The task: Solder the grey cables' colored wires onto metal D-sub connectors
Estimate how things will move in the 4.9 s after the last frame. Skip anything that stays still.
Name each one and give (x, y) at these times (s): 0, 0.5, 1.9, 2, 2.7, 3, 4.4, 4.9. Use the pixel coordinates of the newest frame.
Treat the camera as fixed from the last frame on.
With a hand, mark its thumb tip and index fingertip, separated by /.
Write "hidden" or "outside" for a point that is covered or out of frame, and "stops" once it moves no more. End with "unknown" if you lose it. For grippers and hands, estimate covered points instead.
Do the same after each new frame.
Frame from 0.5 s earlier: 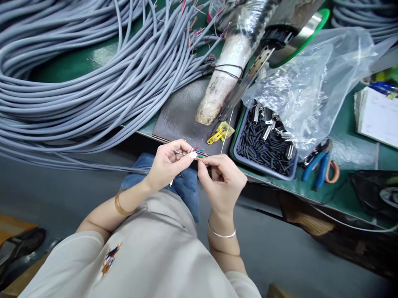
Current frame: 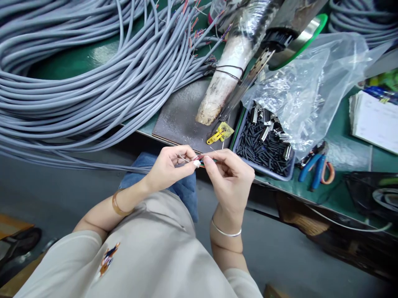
grey cable with colored wire ends: (185, 160) (186, 159) (186, 162) (187, 162) (187, 162) (187, 162) (176, 152) (184, 156)
thin solder wire: (223, 142) (222, 144) (224, 148) (224, 148) (226, 148) (231, 148) hidden hidden
left hand: (210, 170)/(195, 167) (209, 166)/(194, 165) (205, 172)/(190, 169) (206, 173)/(191, 169) (207, 169)/(195, 166) (207, 171)/(194, 166) (193, 157)/(181, 154) (202, 161)/(190, 160)
right hand: (205, 157)/(200, 159) (206, 157)/(203, 164) (212, 163)/(204, 160) (211, 164)/(203, 162) (208, 168)/(201, 165) (237, 170)/(234, 160) unknown

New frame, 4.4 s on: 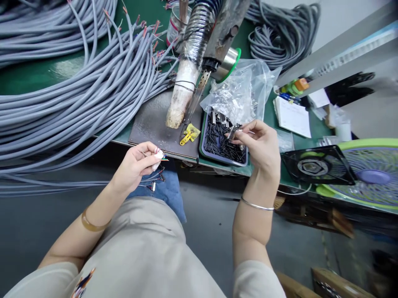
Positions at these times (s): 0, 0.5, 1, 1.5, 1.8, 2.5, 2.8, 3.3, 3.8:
grey cable with colored wire ends: (152, 156) (160, 158) (160, 158) (165, 153) (165, 150) (166, 142) stops
metal D-sub connector: hidden (232, 131) (229, 139) (215, 149) (186, 147) (186, 140) stops
left hand: (167, 157)/(158, 157) (176, 160)/(166, 161) (176, 159)/(167, 161) (184, 157)/(173, 157) (180, 151)/(174, 153) (181, 142)/(174, 144) stops

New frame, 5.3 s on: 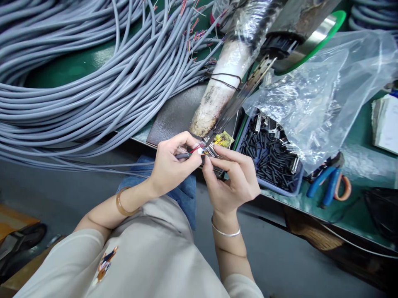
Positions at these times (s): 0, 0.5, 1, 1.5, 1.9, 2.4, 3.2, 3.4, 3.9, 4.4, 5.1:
thin solder wire: (234, 137) (258, 143) (235, 133) (237, 134) (237, 134) (236, 135) (230, 135) (231, 130) stops
right hand: (206, 157)/(207, 161) (254, 180)/(283, 178) (209, 163)/(212, 167) (208, 164)/(211, 169) (209, 162)/(211, 166) (210, 161)/(212, 166) (212, 161)/(216, 165) (208, 161)/(211, 164) (207, 159)/(210, 164) (205, 162)/(206, 167) (208, 160)/(211, 163)

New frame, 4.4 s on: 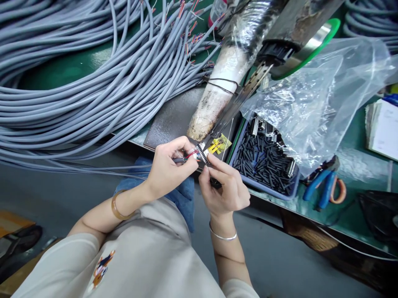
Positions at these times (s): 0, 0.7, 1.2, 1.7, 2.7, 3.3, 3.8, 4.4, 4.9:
grey cable with colored wire ends: (180, 160) (180, 154) (180, 157) (179, 160) (163, 177) (164, 180) (177, 167) (179, 157) (178, 157)
metal D-sub connector: (202, 154) (202, 155) (203, 150) (202, 154) (188, 172) (190, 174) (196, 160) (202, 150) (202, 147)
thin solder wire: (229, 137) (228, 136) (225, 135) (228, 136) (242, 161) (230, 154) (227, 145) (229, 137) (231, 136)
left hand: (197, 159)/(191, 161) (202, 161)/(191, 160) (199, 155)/(191, 157) (197, 157)/(191, 160) (171, 181)/(167, 178) (175, 188)/(172, 186) (196, 170)/(186, 168) (196, 155)/(189, 158) (198, 154)/(190, 157)
right hand: (202, 166)/(203, 171) (205, 164)/(207, 168) (204, 161)/(207, 165) (201, 165)/(201, 170) (236, 196)/(260, 205) (190, 186)/(190, 191) (201, 175)/(202, 176) (205, 164)/(206, 170) (203, 165)/(204, 170)

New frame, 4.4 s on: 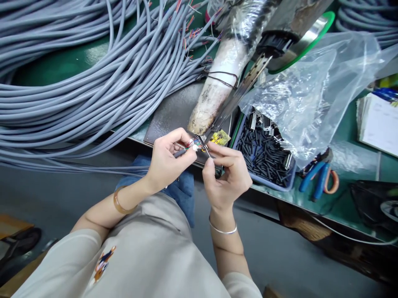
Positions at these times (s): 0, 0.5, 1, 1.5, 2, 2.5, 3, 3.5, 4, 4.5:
grey cable with colored wire ends: (180, 152) (179, 151) (180, 161) (178, 166) (179, 168) (180, 170) (180, 169) (182, 170) (182, 170) (177, 168)
metal D-sub connector: (203, 145) (202, 142) (205, 154) (202, 153) (202, 154) (202, 155) (202, 155) (204, 156) (208, 164) (207, 165)
thin solder wire: (229, 131) (231, 130) (231, 133) (228, 134) (227, 135) (228, 136) (229, 136) (228, 137) (234, 140) (237, 150)
left hand: (196, 149)/(190, 152) (199, 148)/(191, 151) (208, 161)/(195, 161) (197, 164)/(191, 168) (197, 166)/(193, 169) (198, 166)/(194, 169) (196, 166)/(195, 169) (198, 170)/(199, 171) (201, 169)/(194, 167) (193, 172)/(193, 167)
right hand: (206, 158)/(208, 164) (203, 159)/(205, 164) (208, 163)/(211, 167) (202, 165)/(204, 170) (201, 165)/(203, 169) (200, 166)/(202, 170) (202, 166)/(203, 170) (202, 165)/(203, 170) (220, 171)/(224, 162) (266, 184)/(275, 179)

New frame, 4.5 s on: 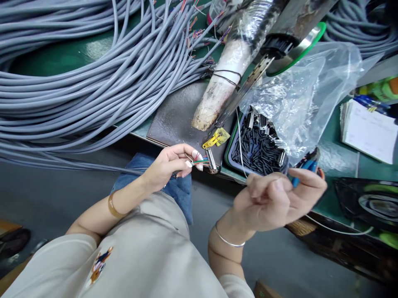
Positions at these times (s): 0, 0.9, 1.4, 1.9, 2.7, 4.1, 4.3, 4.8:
grey cable with colored wire ends: (182, 163) (183, 156) (186, 147) (186, 144) (183, 149) stops
metal D-sub connector: (211, 160) (203, 153) (205, 142) (206, 139) (204, 140) (206, 140) stops
thin solder wire: (240, 145) (231, 137) (233, 130) (233, 126) stops
left hand: (197, 166)/(197, 161) (203, 160)/(190, 157) (203, 149)/(193, 150) (201, 143)/(195, 146) (198, 144)/(194, 147) (200, 143)/(197, 148) (201, 142)/(197, 147) (199, 146)/(196, 150)
right hand: (267, 177)/(276, 171) (206, 164)/(207, 164) (208, 159)/(210, 164) (210, 153)/(212, 159) (207, 154)/(208, 161) (207, 150)/(211, 156) (207, 150)/(211, 155) (208, 152)/(211, 159)

